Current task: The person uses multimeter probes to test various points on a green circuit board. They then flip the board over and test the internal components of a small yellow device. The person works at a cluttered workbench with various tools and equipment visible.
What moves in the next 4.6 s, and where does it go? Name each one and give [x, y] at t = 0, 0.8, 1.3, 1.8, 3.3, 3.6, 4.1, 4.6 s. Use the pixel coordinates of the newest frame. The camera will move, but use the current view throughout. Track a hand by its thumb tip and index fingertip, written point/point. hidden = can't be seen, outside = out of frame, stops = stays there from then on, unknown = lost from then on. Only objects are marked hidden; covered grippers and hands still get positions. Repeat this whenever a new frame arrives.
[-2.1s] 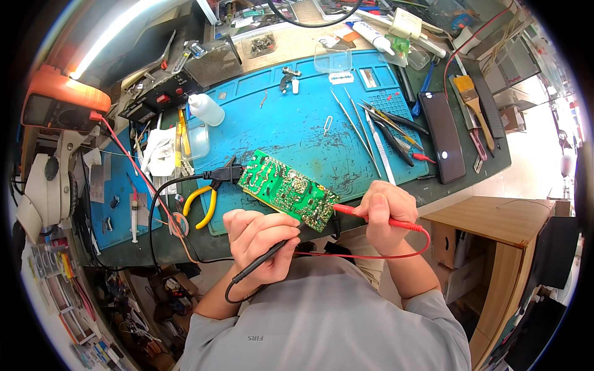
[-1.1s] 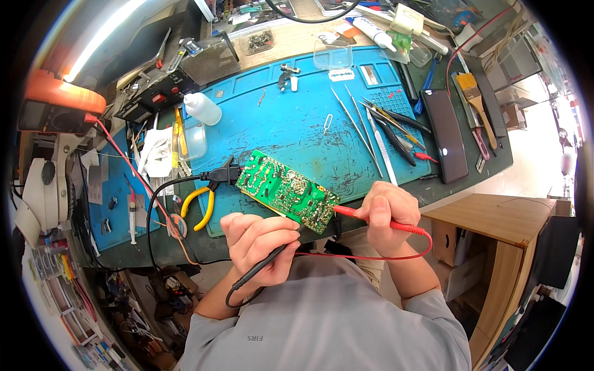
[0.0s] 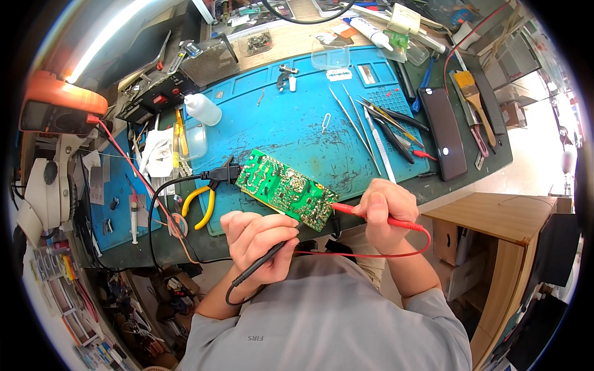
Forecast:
red multimeter probe: [375, 217] [374, 218] [376, 218] [378, 219] [371, 224] [369, 228] [370, 228] [374, 223]
left hand: [296, 234]/[292, 231] [296, 235]/[292, 232] [297, 235]/[290, 233] [298, 237]/[293, 234] [289, 239]/[283, 236] [286, 245]/[274, 239] [284, 243]/[279, 242] [293, 240]/[290, 236]
right hand: [374, 194]/[364, 212] [369, 195]/[364, 212] [370, 195]/[365, 211] [375, 196]/[368, 212] [353, 203]/[370, 217] [349, 205]/[368, 219] [350, 206]/[366, 219] [361, 204]/[369, 218]

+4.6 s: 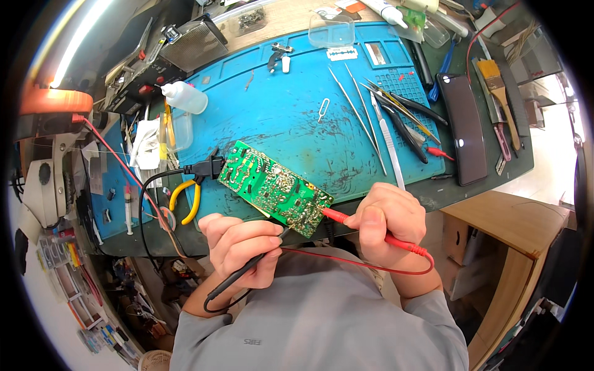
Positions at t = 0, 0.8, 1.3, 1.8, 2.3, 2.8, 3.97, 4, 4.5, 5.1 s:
red multimeter probe: [373, 232] [380, 231] [379, 231] [378, 230] [377, 230] [378, 229] [376, 219] [377, 220] [375, 246] [375, 243]
black multimeter probe: [245, 268] [251, 272] [251, 272] [249, 269] [249, 269] [249, 269] [249, 262] [249, 262] [254, 278] [254, 279]
left hand: [281, 244]/[276, 239] [285, 244]/[280, 241] [284, 245]/[278, 240] [283, 243]/[277, 240] [285, 242]/[280, 239] [284, 242]/[276, 238] [286, 236]/[280, 234] [285, 236]/[280, 234] [290, 251]/[286, 251] [288, 249]/[285, 249]
right hand: [360, 209]/[368, 225] [373, 206]/[367, 222] [374, 206]/[367, 221] [371, 205]/[367, 221] [370, 204]/[366, 219] [372, 201]/[368, 219] [371, 197]/[365, 213] [372, 199]/[366, 214] [343, 250]/[364, 237] [352, 251]/[356, 234]

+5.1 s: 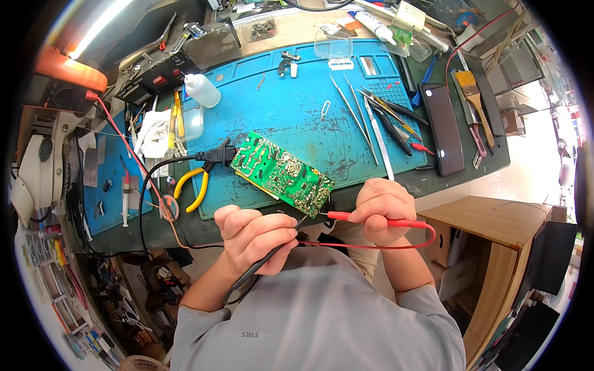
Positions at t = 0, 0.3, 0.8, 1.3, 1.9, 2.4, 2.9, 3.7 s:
black multimeter probe: [261, 262] [260, 260] [262, 260] [273, 253] [260, 261] stops
right hand: [355, 225]/[355, 215] [347, 219]/[354, 217] [354, 206]/[355, 217] [368, 199]/[359, 211] [360, 199]/[356, 213] [358, 201]/[351, 216] [354, 202]/[355, 216] [353, 201]/[355, 215]

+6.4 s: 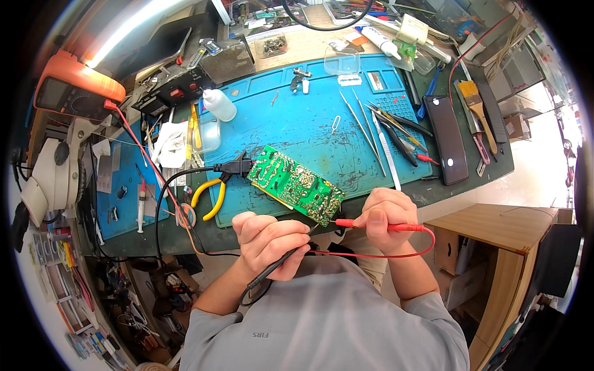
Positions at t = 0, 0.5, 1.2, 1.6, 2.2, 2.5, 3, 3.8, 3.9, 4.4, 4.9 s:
red multimeter probe: [377, 225] [377, 225] [383, 224] [389, 208] [406, 192] [367, 297] [296, 296] [309, 280] [308, 281] [310, 285] [321, 289]
black multimeter probe: [275, 264] [274, 264] [275, 265] [279, 267] outside outside [282, 270] [297, 252] [294, 253] [296, 267] [330, 267]
left hand: [305, 240]/[303, 237] [305, 240]/[304, 236] [305, 241]/[305, 238] [298, 253]/[295, 254] outside outside [219, 282]/[216, 280] [121, 128]/[117, 125] [120, 130]/[116, 126] [87, 183]/[78, 176] [182, 262]/[174, 255]
right hand: [364, 210]/[362, 223] [363, 209]/[364, 222] [370, 209]/[366, 221] [388, 201]/[377, 191] [408, 184]/[404, 160] [378, 282]/[369, 261] [282, 280]/[280, 278] [297, 264]/[299, 264] [295, 265]/[297, 263] [296, 276]/[295, 266] [320, 281]/[320, 273]

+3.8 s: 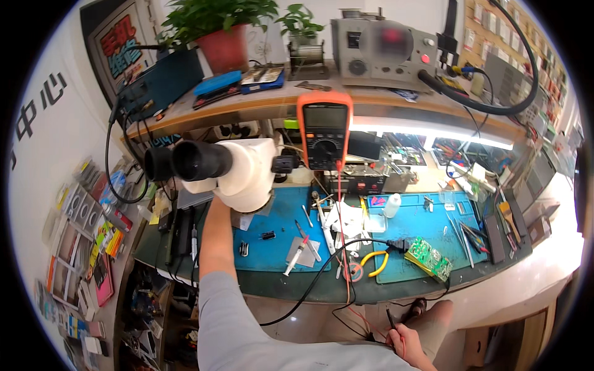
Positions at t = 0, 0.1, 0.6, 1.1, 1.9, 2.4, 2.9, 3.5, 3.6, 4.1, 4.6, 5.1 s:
red multimeter probe: [401, 341] [399, 342] [403, 343] [405, 351] [389, 332] [405, 322] stops
black multimeter probe: [392, 322] [389, 323] [394, 330] [414, 333] hidden hidden hidden hidden hidden hidden hidden hidden
left hand: [239, 179]/[234, 174] [238, 180]/[232, 174] [208, 202]/[202, 190] [314, 310]/[316, 301] [357, 337]/[360, 329] [383, 246]/[387, 231] [389, 248]/[391, 236] stops
right hand: [391, 331]/[389, 332] [389, 332]/[387, 333] [393, 337]/[393, 329] [405, 344]/[407, 338] [398, 329]/[400, 325] [427, 300]/[439, 292] [450, 291]/[456, 284] [460, 288]/[463, 280] [459, 288]/[462, 281] [455, 290]/[460, 282] [381, 287]/[385, 275] [371, 281]/[374, 279]

